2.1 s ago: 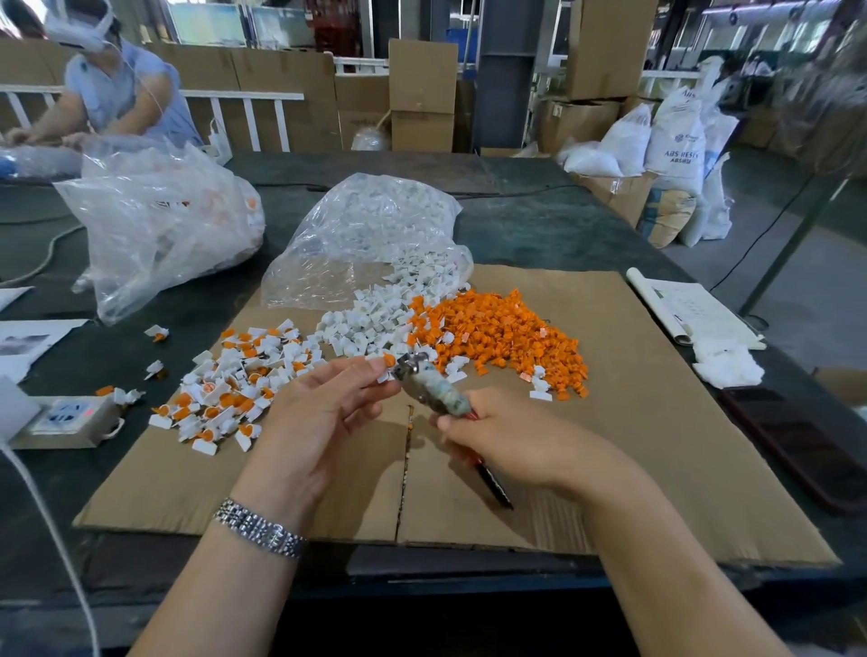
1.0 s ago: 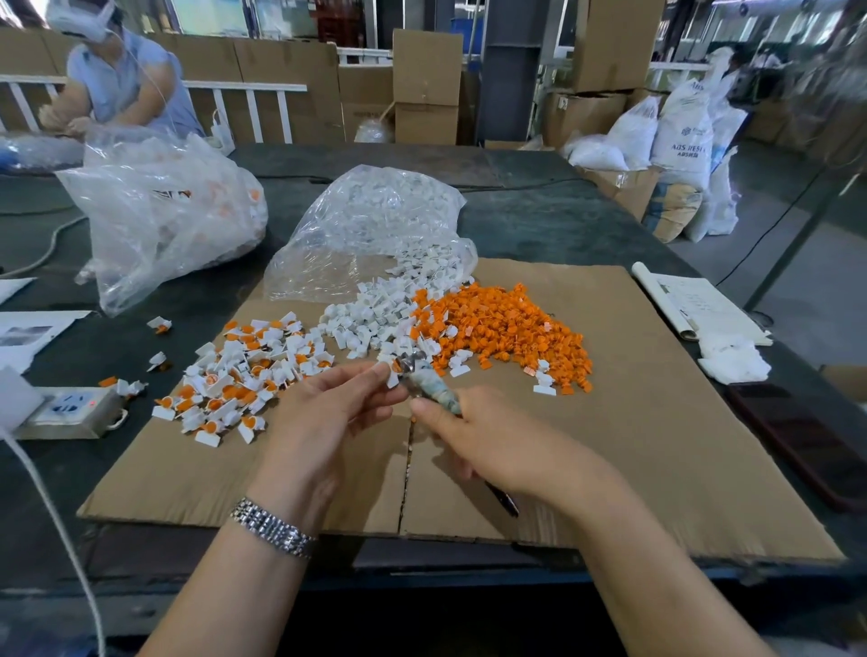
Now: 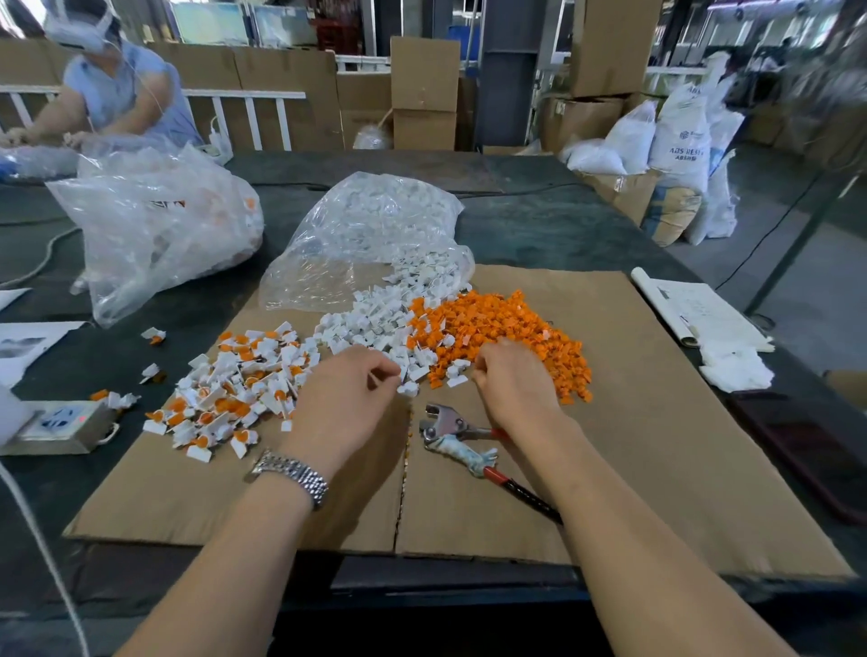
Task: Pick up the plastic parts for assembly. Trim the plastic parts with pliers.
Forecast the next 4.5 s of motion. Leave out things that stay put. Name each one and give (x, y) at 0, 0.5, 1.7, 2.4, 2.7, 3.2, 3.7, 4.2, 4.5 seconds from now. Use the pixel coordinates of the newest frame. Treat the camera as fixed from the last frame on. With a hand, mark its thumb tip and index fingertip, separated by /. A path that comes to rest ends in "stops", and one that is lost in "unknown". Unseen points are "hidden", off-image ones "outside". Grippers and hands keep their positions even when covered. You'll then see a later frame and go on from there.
pliers with taped red and black handles: (471, 455) (471, 455) (471, 455) (471, 455) (471, 455) (471, 455) (470, 456) (448, 397) (429, 398)
small white and orange plastic clip: hidden (412, 377) (404, 367) (407, 379) (403, 381) (402, 386) (384, 382) (363, 366) (364, 361)
left hand: (393, 369)/(398, 368) (405, 379)/(406, 373) (404, 379)/(403, 354) (395, 386)/(402, 368) (398, 394)/(402, 379) (407, 401)/(405, 388) (387, 392)/(385, 380) (371, 373)/(363, 364) (370, 363)/(364, 359)
right hand: (474, 365)/(482, 365) (459, 373)/(467, 377) (416, 379)/(405, 354) (418, 389)/(416, 361) (412, 393)/(407, 367) (413, 399)/(408, 376) (474, 483)/(485, 421) (439, 410)/(449, 437) (419, 413)/(417, 438)

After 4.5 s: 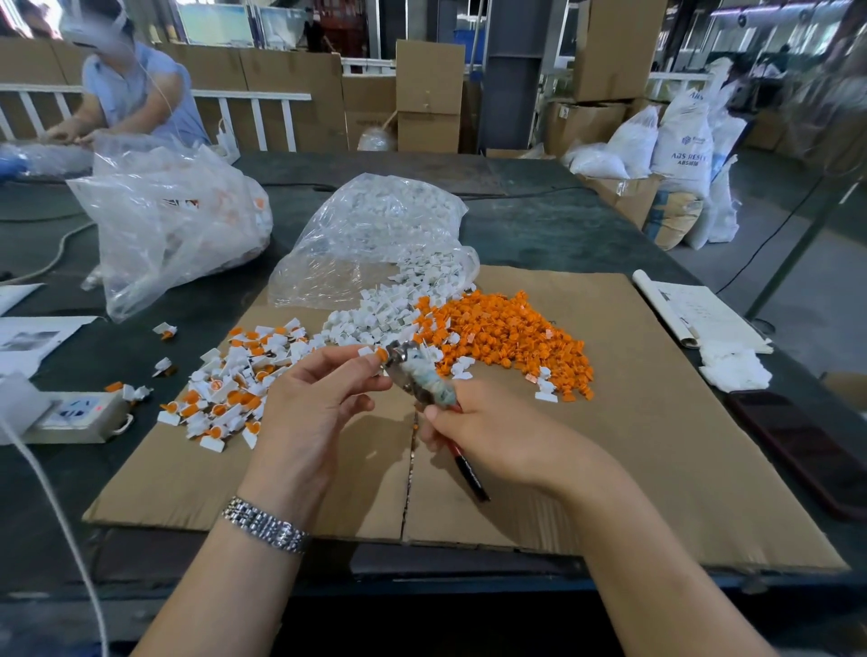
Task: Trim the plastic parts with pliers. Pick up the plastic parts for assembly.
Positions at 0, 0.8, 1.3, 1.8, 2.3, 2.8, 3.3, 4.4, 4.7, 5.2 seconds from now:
pliers with taped red and black handles: (439, 389) (433, 387) (474, 442) stops
left hand: (381, 356)/(375, 353) (372, 354)/(377, 353) (294, 357)/(289, 338) (446, 363)/(441, 347) (426, 379)/(421, 365) (419, 375)/(431, 367) (416, 395)/(431, 378) (420, 382)/(437, 372) (423, 377)/(436, 358) (423, 378)/(433, 348)
right hand: (427, 406)/(425, 430) (400, 393)/(427, 421) (469, 385)/(490, 381) (489, 365)/(488, 357) (481, 377)/(478, 381) (477, 362)/(469, 356) (442, 380)/(433, 377) (445, 375)/(443, 374) (442, 371)/(444, 374) (441, 364)/(441, 371)

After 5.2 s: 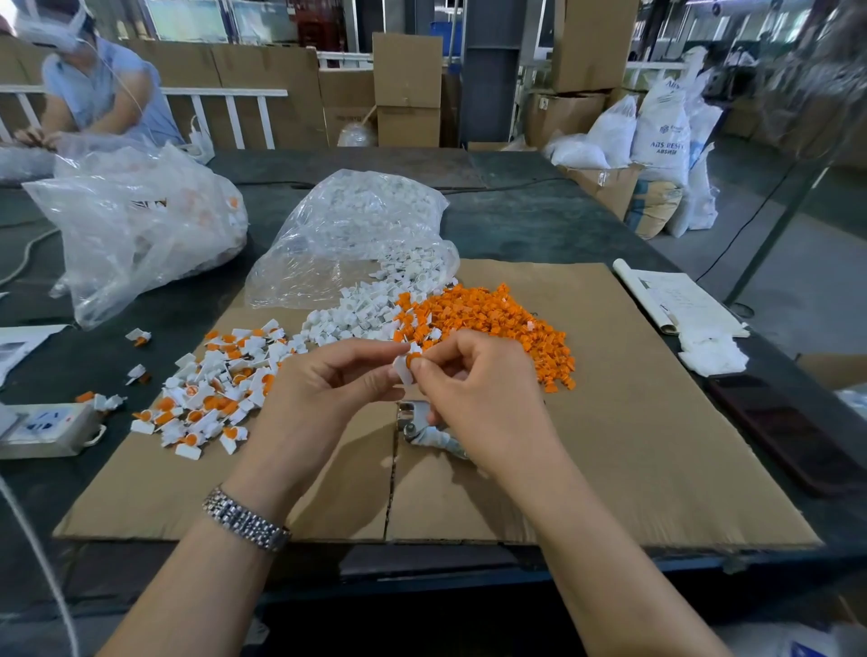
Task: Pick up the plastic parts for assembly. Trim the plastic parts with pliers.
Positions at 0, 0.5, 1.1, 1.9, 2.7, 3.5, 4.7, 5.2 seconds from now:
pliers with taped red and black handles: (440, 439) (440, 439) (440, 439) (440, 439) (440, 439) (425, 369) (393, 387) (433, 390)
small white and orange plastic clip: (406, 366) (401, 361) (399, 385) (388, 380) (383, 374) (342, 343) (357, 354) (355, 362)
left hand: (398, 374)/(408, 343) (397, 366)/(410, 343) (392, 378)/(411, 372) (383, 393)/(403, 386) (379, 380)/(394, 373) (342, 345)/(343, 343) (347, 347)/(352, 349) (339, 355)/(346, 352)
right hand: (417, 358)/(417, 365) (405, 365)/(412, 374) (405, 391)/(396, 363) (400, 395)/(389, 360) (410, 406)/(418, 361) (415, 392)/(421, 415) (369, 394)/(386, 429) (411, 403)/(445, 412)

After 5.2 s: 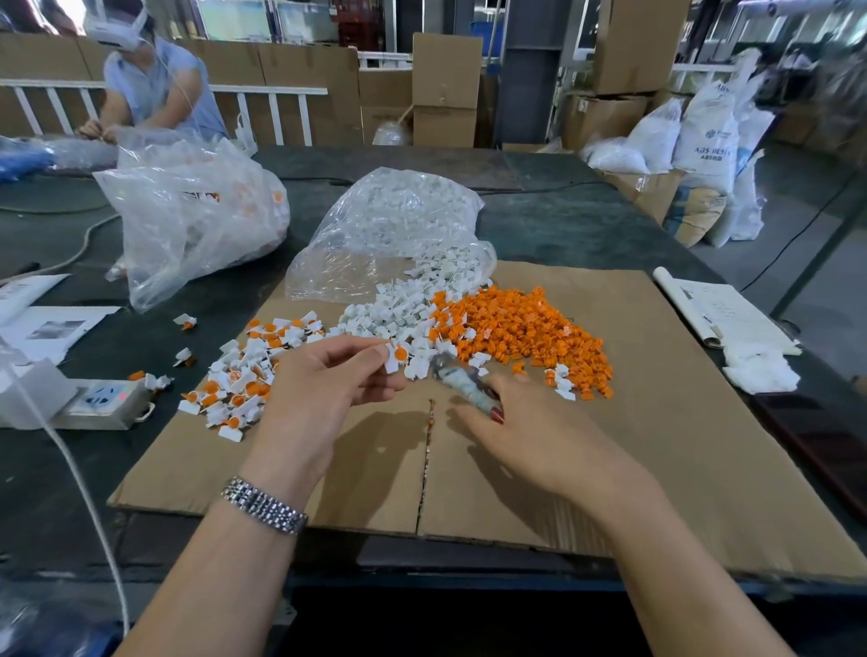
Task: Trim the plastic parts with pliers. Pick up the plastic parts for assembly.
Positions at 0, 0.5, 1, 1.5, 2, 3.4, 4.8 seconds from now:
pliers with taped red and black handles: (473, 390) (487, 448) (487, 448) (487, 448) (487, 448) (487, 448) (480, 392)
small white and orange plastic clip: hidden hidden hidden (432, 369) (439, 374) (440, 370) (406, 358)
left hand: (381, 350)/(388, 348) (334, 338)/(340, 328) (421, 362)/(418, 356) (440, 382)/(443, 356) (435, 387)/(444, 365) (433, 379)/(444, 360) (411, 368)/(403, 356)
right hand: (449, 401)/(481, 413) (501, 372)/(520, 367) (502, 372)/(504, 368) (483, 356)/(482, 350) (474, 363)/(465, 351) (450, 384)/(450, 353) (476, 414)/(496, 432)

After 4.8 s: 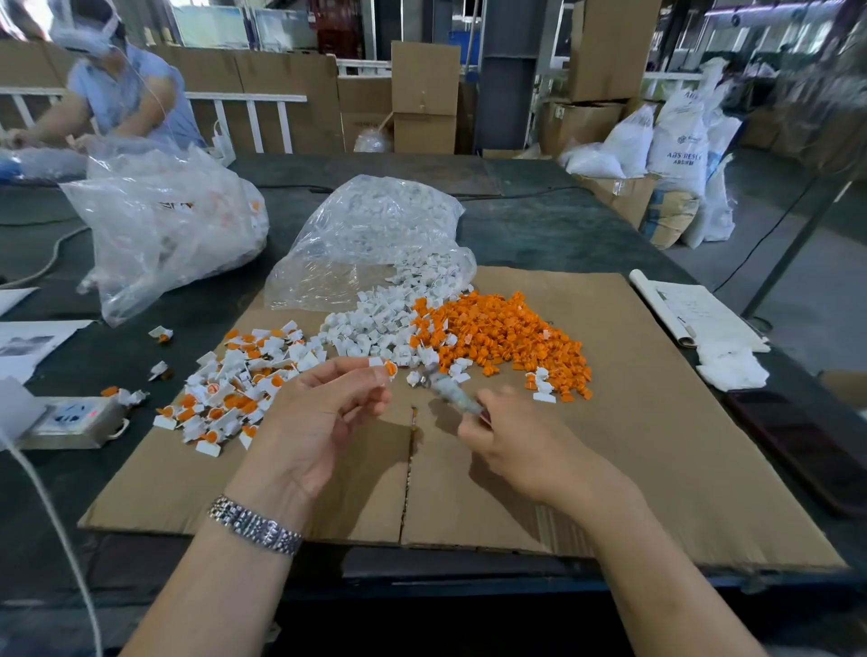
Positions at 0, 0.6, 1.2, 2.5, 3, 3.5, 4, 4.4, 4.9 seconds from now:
pliers with taped red and black handles: (461, 398) (433, 387) (426, 386) (462, 446) stops
left hand: (390, 377)/(382, 365) (385, 358)/(382, 352) (366, 353)/(372, 353) (411, 383)/(423, 369) (408, 386)/(418, 367) (415, 380)/(427, 357) (405, 380)/(418, 363) (397, 361)/(421, 365) (405, 374)/(416, 366)
right hand: (457, 420)/(478, 437) (421, 405)/(419, 415) (397, 395)/(428, 420) (450, 362)/(448, 358) (426, 361)/(424, 361) (427, 364)/(425, 365) (421, 381)/(417, 357) (419, 382)/(419, 361) (419, 374)/(421, 356)

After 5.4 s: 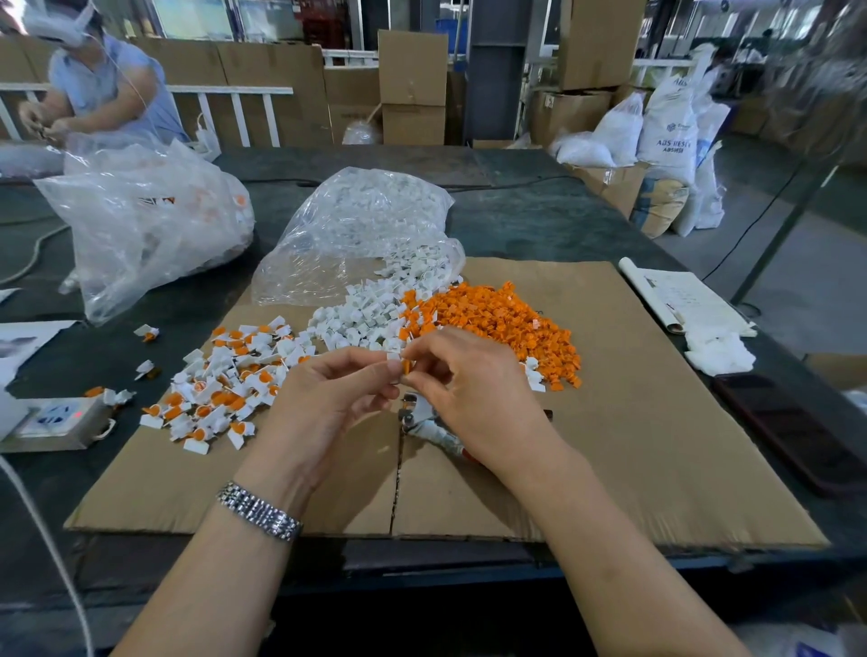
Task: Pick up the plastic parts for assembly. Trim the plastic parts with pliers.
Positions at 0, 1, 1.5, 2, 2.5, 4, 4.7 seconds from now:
pliers with taped red and black handles: (442, 435) (450, 410) (421, 374) (412, 375) (446, 418) (457, 433) (457, 433)
small white and orange plastic clip: (398, 360) (372, 356) (371, 339) (373, 345) hidden hidden hidden
left hand: (400, 369)/(398, 364) (375, 361)/(371, 356) (372, 342)/(364, 339) (373, 351)/(370, 351) (302, 352)/(305, 344) (451, 357)/(443, 354) (393, 360)/(402, 340)
right hand: (403, 371)/(405, 355) (448, 421)/(456, 415) (414, 392)/(409, 408) (383, 380)/(407, 413) (422, 430)/(453, 412) (476, 350)/(474, 356) (424, 339)/(420, 340)

